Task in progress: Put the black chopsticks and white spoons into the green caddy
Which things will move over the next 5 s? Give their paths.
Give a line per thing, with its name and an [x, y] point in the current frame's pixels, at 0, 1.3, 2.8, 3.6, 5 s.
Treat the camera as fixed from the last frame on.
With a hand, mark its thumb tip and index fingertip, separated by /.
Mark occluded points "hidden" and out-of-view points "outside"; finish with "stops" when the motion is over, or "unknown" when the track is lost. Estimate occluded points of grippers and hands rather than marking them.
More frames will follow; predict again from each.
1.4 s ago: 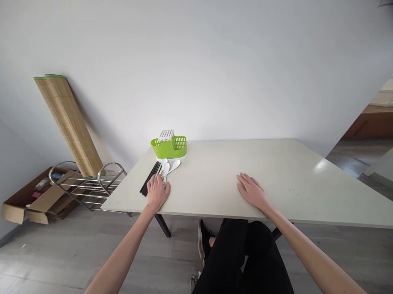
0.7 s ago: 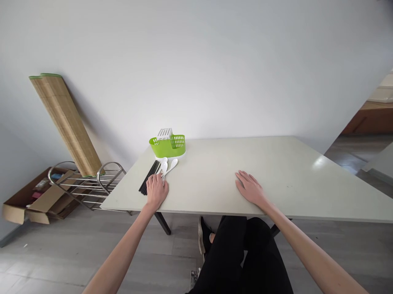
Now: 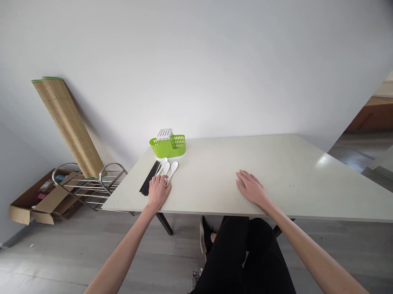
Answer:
green plastic caddy: [168, 146] [168, 146] [192, 140] [224, 140] [231, 139]
white spoon: [172, 171] [175, 167] [175, 167] [175, 167] [182, 164]
white spoon: [161, 166] [161, 166] [161, 166] [161, 166] [171, 160]
left hand: [169, 182]/[169, 178] [167, 154]/[165, 150] [191, 134]/[189, 128] [231, 135]/[226, 126] [184, 166]/[181, 159]

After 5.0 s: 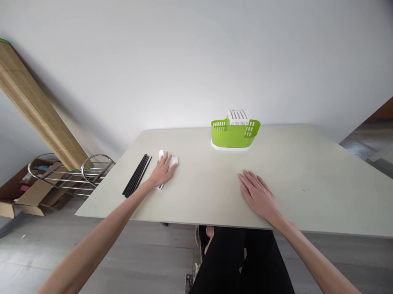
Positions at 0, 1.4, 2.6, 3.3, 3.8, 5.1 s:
green plastic caddy: [234, 133] [234, 133] [234, 133] [231, 131] [225, 133] [216, 135]
pair of black chopsticks: [135, 174] [135, 174] [199, 170] [197, 174] [197, 174] [194, 170]
pair of black chopsticks: [137, 175] [137, 175] [201, 174] [201, 178] stops
pair of black chopsticks: [139, 176] [139, 176] [203, 180] stops
white spoon: [173, 163] [253, 172] stops
white spoon: [161, 156] [240, 160] stops
left hand: [177, 164]/[173, 155] [212, 159]/[210, 147] [202, 177]/[199, 165] [199, 179]/[199, 165] [202, 179]/[200, 165] [192, 177]/[193, 168]
right hand: [243, 187]/[238, 175] [264, 179]/[265, 166] [263, 179]/[264, 165] [242, 144]/[240, 135] [237, 146]/[235, 137] [266, 171]/[268, 158]

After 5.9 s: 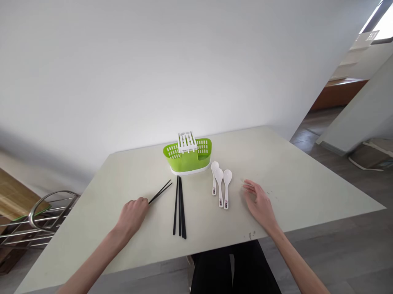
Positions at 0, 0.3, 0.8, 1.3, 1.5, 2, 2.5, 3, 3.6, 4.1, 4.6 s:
pair of black chopsticks: [158, 194] [155, 188] [174, 194] [169, 195] [124, 157] [172, 140] [176, 141] stops
pair of black chopsticks: [177, 207] [177, 207] [177, 207] [177, 207] [177, 207] [177, 207] [177, 207] [177, 207] [164, 211] [150, 192] [168, 192]
left hand: [143, 210]/[145, 213] [159, 196]/[158, 196] [179, 197]/[180, 196] [159, 188]/[162, 189] [126, 155]/[129, 157] [176, 138]/[172, 140] [171, 139]/[168, 137] [176, 194]/[170, 197] [167, 202]/[163, 205] [142, 200]/[143, 205] [173, 194]/[176, 197]
right hand: [245, 191]/[245, 182] [244, 194]/[239, 190] [195, 212]/[188, 217] [203, 212]/[193, 210] [230, 194]/[223, 193] [240, 192]/[234, 192] [239, 192]/[235, 191] [240, 193]/[236, 192] [241, 192]/[237, 193] [241, 193]/[237, 193] [187, 213]/[180, 212]

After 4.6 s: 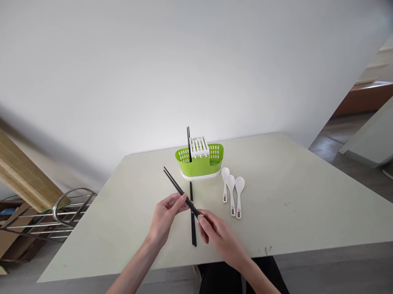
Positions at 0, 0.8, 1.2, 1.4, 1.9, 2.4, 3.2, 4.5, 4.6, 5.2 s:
pair of black chopsticks: [182, 194] [178, 195] [162, 139] [179, 141] [181, 142] [185, 143] stops
pair of black chopsticks: [193, 219] [193, 219] [193, 219] [193, 219] [193, 219] [193, 219] [193, 219] [184, 202] [184, 202] [155, 169]
left hand: [187, 196]/[188, 199] [173, 189]/[173, 194] [164, 138]/[161, 141] [180, 136]/[177, 138] [183, 140]/[180, 143] [187, 143]/[185, 146] [192, 207]/[187, 206] [182, 197]/[185, 195] [181, 197]/[185, 195] [152, 166]/[155, 165]
right hand: [200, 216]/[192, 215] [217, 220]/[208, 213] [262, 198]/[257, 197] [258, 202]/[253, 202] [257, 201]/[252, 201] [255, 201]/[252, 201] [257, 202]/[253, 202] [207, 221]/[206, 234] [208, 221]/[208, 236] [235, 210]/[227, 200]

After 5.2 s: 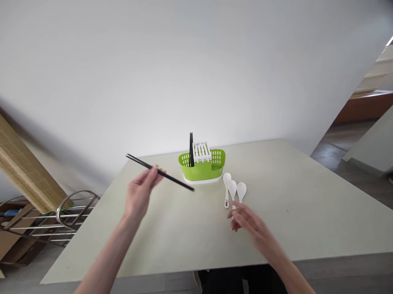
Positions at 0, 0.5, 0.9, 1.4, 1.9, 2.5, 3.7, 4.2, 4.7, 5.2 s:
pair of black chopsticks: [160, 172] [181, 145] [185, 148] stops
white spoon: [241, 194] [241, 194] [241, 194] [241, 194] [241, 194] [245, 200] hidden [179, 160] [184, 159] [184, 159]
left hand: [158, 169]/[160, 169] [184, 143]/[180, 143] [189, 150]/[184, 150] [167, 159]/[167, 161] [159, 192]/[160, 196] [159, 196]/[161, 200] [158, 200]/[162, 204] [158, 200]/[161, 205] [159, 199]/[161, 204] [177, 161]/[172, 156]
right hand: [237, 214]/[229, 205] [260, 206]/[257, 204] [260, 204]/[255, 204] [259, 205]/[254, 204] [248, 190]/[248, 186] [251, 183]/[250, 186] [177, 156]/[176, 154] [173, 164]/[174, 157] [215, 163]/[214, 162] [234, 188]/[237, 183]

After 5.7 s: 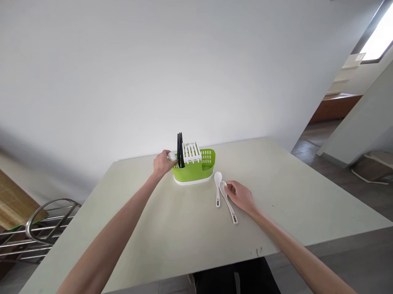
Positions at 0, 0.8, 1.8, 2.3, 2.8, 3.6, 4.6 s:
white spoon: [228, 202] [236, 206] [169, 151] hidden hidden [171, 159] [171, 159]
white spoon: [218, 188] [218, 188] [218, 188] [218, 188] [218, 188] [217, 190] [169, 152]
left hand: [177, 161]/[171, 153] [152, 161]/[149, 161] [139, 192]/[135, 188] stops
right hand: [227, 187]/[226, 188] [228, 187]/[228, 190] [170, 138]/[171, 140] [171, 164]/[168, 163] [167, 165]/[167, 163] [219, 179]/[223, 176] [173, 148]/[167, 139]

